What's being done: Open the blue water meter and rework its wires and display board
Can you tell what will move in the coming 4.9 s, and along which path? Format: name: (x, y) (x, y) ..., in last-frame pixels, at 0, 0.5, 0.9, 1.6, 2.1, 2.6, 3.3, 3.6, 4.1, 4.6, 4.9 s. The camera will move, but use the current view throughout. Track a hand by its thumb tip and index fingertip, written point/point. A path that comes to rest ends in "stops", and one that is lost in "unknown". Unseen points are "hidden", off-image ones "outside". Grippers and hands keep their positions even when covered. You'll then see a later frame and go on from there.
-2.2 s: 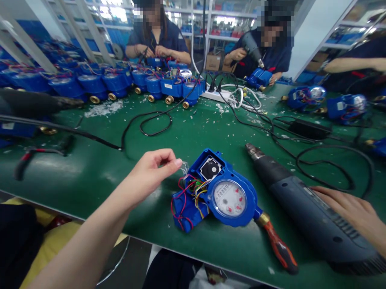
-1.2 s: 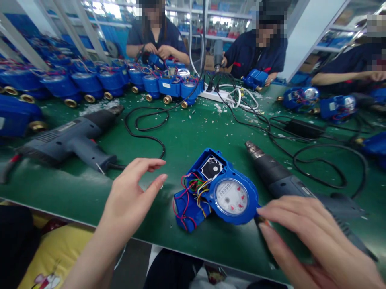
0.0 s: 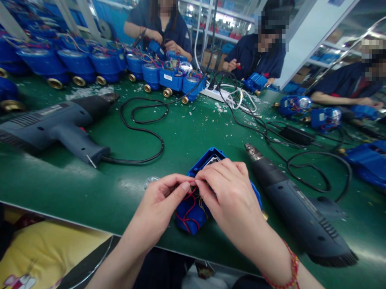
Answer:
red meter wires: (192, 193) (190, 192) (190, 192) (188, 193) (190, 195) (188, 192) (192, 197) (193, 196) (200, 197) (202, 190) (203, 188)
left hand: (196, 184)/(200, 184) (191, 180)/(195, 182) (191, 180)/(194, 185) (189, 182)/(192, 186) (192, 185)/(195, 187) (190, 180)/(191, 183) (195, 184)/(199, 192) (193, 187)/(197, 191) (200, 187)/(207, 190) (197, 175)/(201, 188) (198, 174)/(202, 185)
right hand: (198, 179)/(198, 186) (203, 174)/(205, 185) (196, 182)/(195, 187) (204, 171)/(205, 182) (191, 184)/(193, 190) (207, 165)/(202, 170) (200, 183)/(201, 189) (207, 185)/(206, 192) (209, 182)/(208, 191) (210, 172)/(210, 180) (209, 175)/(209, 181)

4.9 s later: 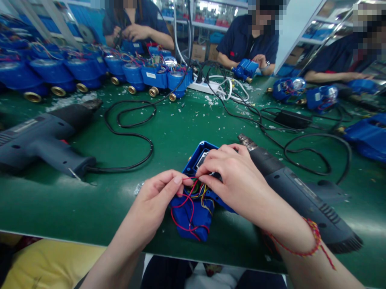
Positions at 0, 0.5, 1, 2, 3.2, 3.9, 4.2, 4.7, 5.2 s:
blue water meter: (204, 163) (204, 163) (204, 163) (204, 163) (204, 163) (204, 163) (219, 191) stops
red meter wires: (190, 189) (190, 194) (189, 194) (185, 197) (184, 202) (179, 201) (180, 201) (168, 199) (178, 204)
left hand: (185, 175)/(191, 185) (191, 182)/(195, 188) (183, 184)/(190, 188) (184, 193)/(186, 197) (184, 194)/(186, 202) (176, 199)/(176, 206) (183, 197)/(178, 204) (155, 196)/(154, 205) (173, 198)/(175, 206)
right hand: (199, 174)/(199, 181) (198, 181)/(198, 188) (198, 179)/(200, 187) (195, 184)/(195, 193) (188, 193)/(189, 200) (246, 197)/(240, 196) (248, 218)/(252, 199) (242, 221)/(250, 197) (242, 221)/(251, 198)

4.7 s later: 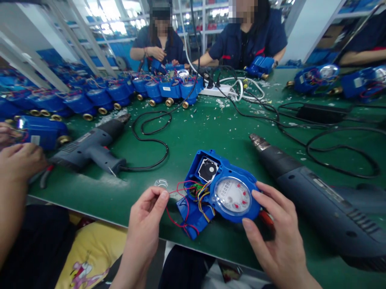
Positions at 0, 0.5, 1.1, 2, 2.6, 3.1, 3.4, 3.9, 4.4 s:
red meter wires: (178, 193) (184, 197) (187, 203) (193, 213) (193, 212) (189, 196) (185, 186) (199, 184) (191, 181)
left hand: (166, 189)/(166, 197) (180, 191)/(183, 199) (184, 203)/(187, 210) (172, 232)/(197, 231) (188, 220)/(189, 221) (178, 191)/(180, 206) (178, 179)/(179, 190) (195, 183)/(187, 175) (191, 174)/(190, 170)
right hand: (247, 218)/(253, 194) (247, 218)/(253, 194) (203, 195)/(208, 204) (210, 203)/(212, 211) (208, 195)/(208, 201) (203, 176)/(206, 181) (203, 172)/(205, 178) (205, 163)/(211, 168) (203, 165)/(208, 168)

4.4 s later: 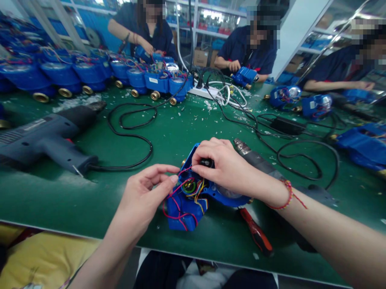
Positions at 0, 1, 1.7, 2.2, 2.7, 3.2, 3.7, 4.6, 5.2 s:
blue water meter: (214, 183) (214, 183) (214, 183) (214, 183) (214, 183) (214, 195) (221, 197) (224, 179) (227, 187)
display board in blue casing: (185, 212) (185, 212) (185, 212) (185, 212) (185, 212) (173, 226) (192, 239) (247, 157) (236, 159)
dark gray heat gun: (288, 205) (288, 205) (288, 205) (296, 195) (301, 189) stops
red meter wires: (180, 184) (179, 190) (173, 194) (173, 199) (168, 207) (168, 207) (187, 203) (228, 184) (228, 184)
left hand: (181, 177)/(179, 172) (186, 181)/(184, 188) (174, 182)/(167, 195) (173, 185)/(165, 201) (172, 235)/(151, 202) (182, 225)/(160, 194) (192, 229)/(172, 226) (232, 133)/(217, 139) (218, 159)/(216, 159)
right hand: (193, 167)/(197, 171) (195, 164)/(198, 173) (320, 203)/(305, 187) unknown

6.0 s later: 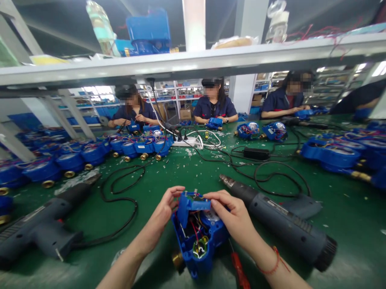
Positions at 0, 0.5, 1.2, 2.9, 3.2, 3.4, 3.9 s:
blue water meter: (201, 238) (201, 238) (197, 237) (205, 190) (201, 198) (184, 213) (189, 232)
display board in blue casing: (194, 205) (192, 201) (184, 204) (184, 207) (187, 187) (189, 173) (169, 211)
red meter wires: (195, 230) (195, 230) (195, 230) hidden hidden (179, 177) (178, 232)
left hand: (172, 203)/(184, 191) (192, 212)/(186, 190) (181, 210)/(184, 194) (168, 190)/(176, 192) (164, 187)/(168, 185) (166, 188)/(171, 188) (167, 212)/(178, 190)
right hand: (212, 200)/(203, 199) (214, 213)/(205, 197) (211, 223)/(204, 220) (194, 179)/(192, 186) (193, 178)/(196, 182) (186, 215)/(186, 193) (194, 249)/(181, 233)

